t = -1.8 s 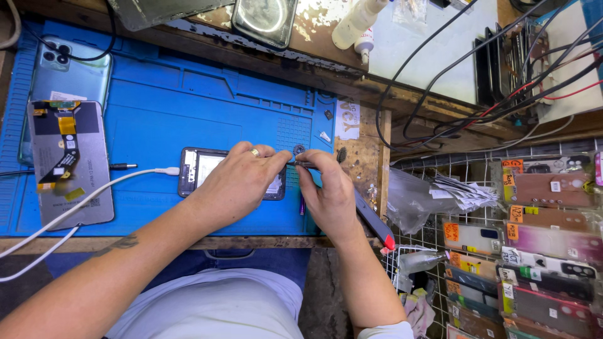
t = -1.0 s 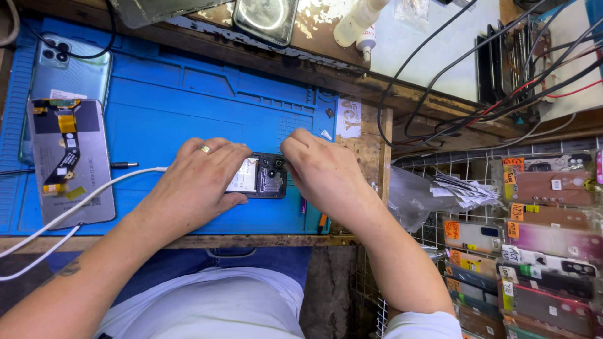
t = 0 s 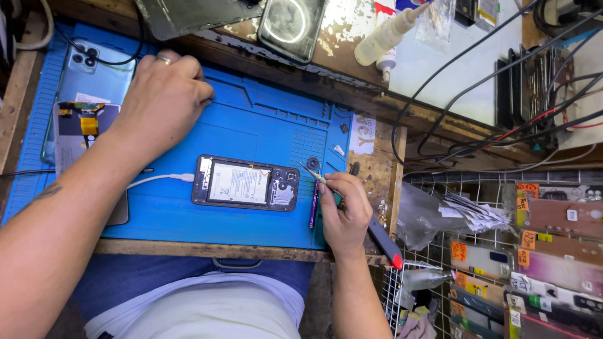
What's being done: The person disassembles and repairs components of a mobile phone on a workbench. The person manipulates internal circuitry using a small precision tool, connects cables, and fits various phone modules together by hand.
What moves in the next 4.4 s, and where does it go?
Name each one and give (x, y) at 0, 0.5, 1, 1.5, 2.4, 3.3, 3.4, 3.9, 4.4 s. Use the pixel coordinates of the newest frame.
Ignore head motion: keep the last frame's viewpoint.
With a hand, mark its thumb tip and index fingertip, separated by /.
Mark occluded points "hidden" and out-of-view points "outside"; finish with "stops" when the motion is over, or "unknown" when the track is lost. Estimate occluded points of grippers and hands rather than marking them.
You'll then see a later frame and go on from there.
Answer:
silver precision screwdriver: (323, 181) (323, 181) (328, 182) (327, 182) (328, 183) (331, 200) (329, 206) (331, 212) (326, 224)
left hand: (206, 102)/(204, 102) (207, 99)/(206, 100) (255, 219)/(246, 220) (257, 221)/(253, 219) (224, 102)/(217, 101) (250, 205)/(256, 199) (251, 204)/(257, 193) (266, 214)/(265, 195) (267, 227)/(259, 217)
right hand: (321, 184)/(329, 182) (322, 185)/(329, 181) (324, 185)/(331, 183) (323, 186)/(331, 184) (325, 185)/(332, 183) (323, 203)/(347, 196) (319, 209)/(349, 200) (319, 216)/(363, 198) (317, 228)/(353, 208)

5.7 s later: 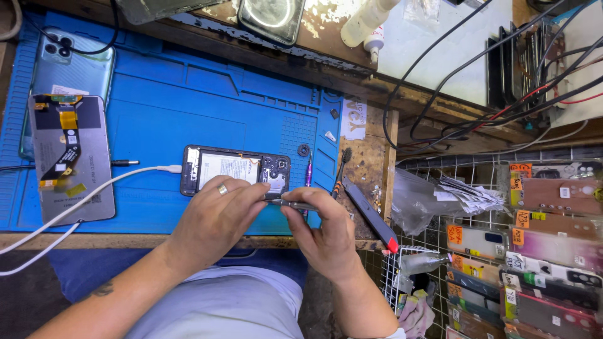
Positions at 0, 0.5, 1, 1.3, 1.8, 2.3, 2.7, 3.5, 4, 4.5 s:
silver precision screwdriver: (297, 204) (289, 198) (277, 196) hidden hidden hidden hidden (325, 193) (330, 210) (320, 215)
left hand: (262, 208)/(263, 183) (249, 210)/(268, 178) (252, 207)/(260, 174) (244, 200)/(243, 150) (245, 201)/(242, 150) (246, 203)/(242, 153) (245, 202)/(242, 153) (250, 219)/(243, 223) (258, 205)/(265, 211) (261, 206)/(269, 215)
right hand: (286, 210)/(309, 192) (281, 201)/(296, 186) (277, 205)/(288, 202) (273, 203)/(291, 203) (273, 197)/(291, 197) (280, 197)/(294, 198) (287, 204)/(287, 201) (326, 198)/(335, 197) (321, 218)/(363, 201) (309, 223)/(352, 208)

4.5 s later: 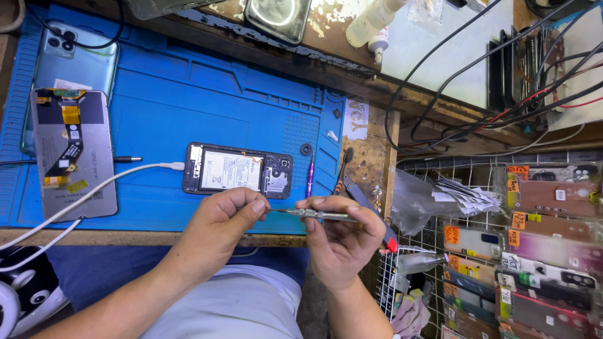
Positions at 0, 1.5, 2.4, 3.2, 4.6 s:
silver precision screwdriver: (320, 215) (296, 189) (281, 183) hidden (333, 191)
left hand: (261, 205)/(268, 214) (249, 197)/(273, 184) (250, 202)/(252, 149) (249, 202)/(248, 153) (260, 207)/(257, 202)
right hand: (309, 223)/(352, 208) (291, 193)/(308, 178) (282, 193)/(296, 185) (276, 187)/(295, 187) (324, 195)/(341, 186)

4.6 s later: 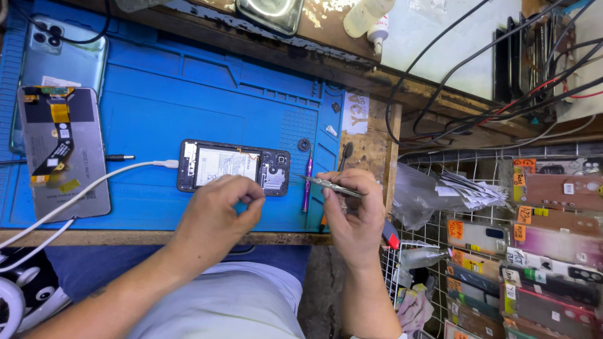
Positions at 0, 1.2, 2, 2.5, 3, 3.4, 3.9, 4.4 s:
silver precision screwdriver: (334, 186) (331, 187) (324, 181) (321, 189) (318, 197) (304, 199) (312, 170) (306, 167)
left hand: (260, 203)/(257, 198) (276, 186)/(279, 179) (278, 197)/(285, 186) (274, 205)/(285, 187) (275, 210)/(284, 191) (268, 208)/(278, 187) (271, 177)/(287, 148) (262, 175)/(284, 144)
right hand: (325, 190)/(342, 182) (321, 197)/(364, 177) (312, 191)/(344, 164) (306, 195)/(336, 165) (303, 205)/(337, 178) (294, 205)/(319, 180) (302, 174)/(329, 151) (298, 172)/(320, 149)

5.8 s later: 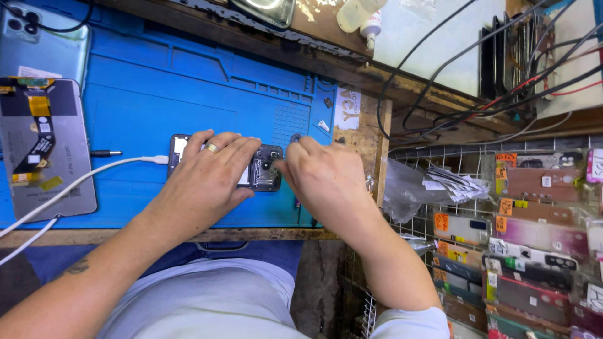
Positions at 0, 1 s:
left hand: (250, 195)/(256, 143) (244, 194)/(268, 159)
right hand: (282, 168)/(296, 167) (396, 183)/(434, 172)

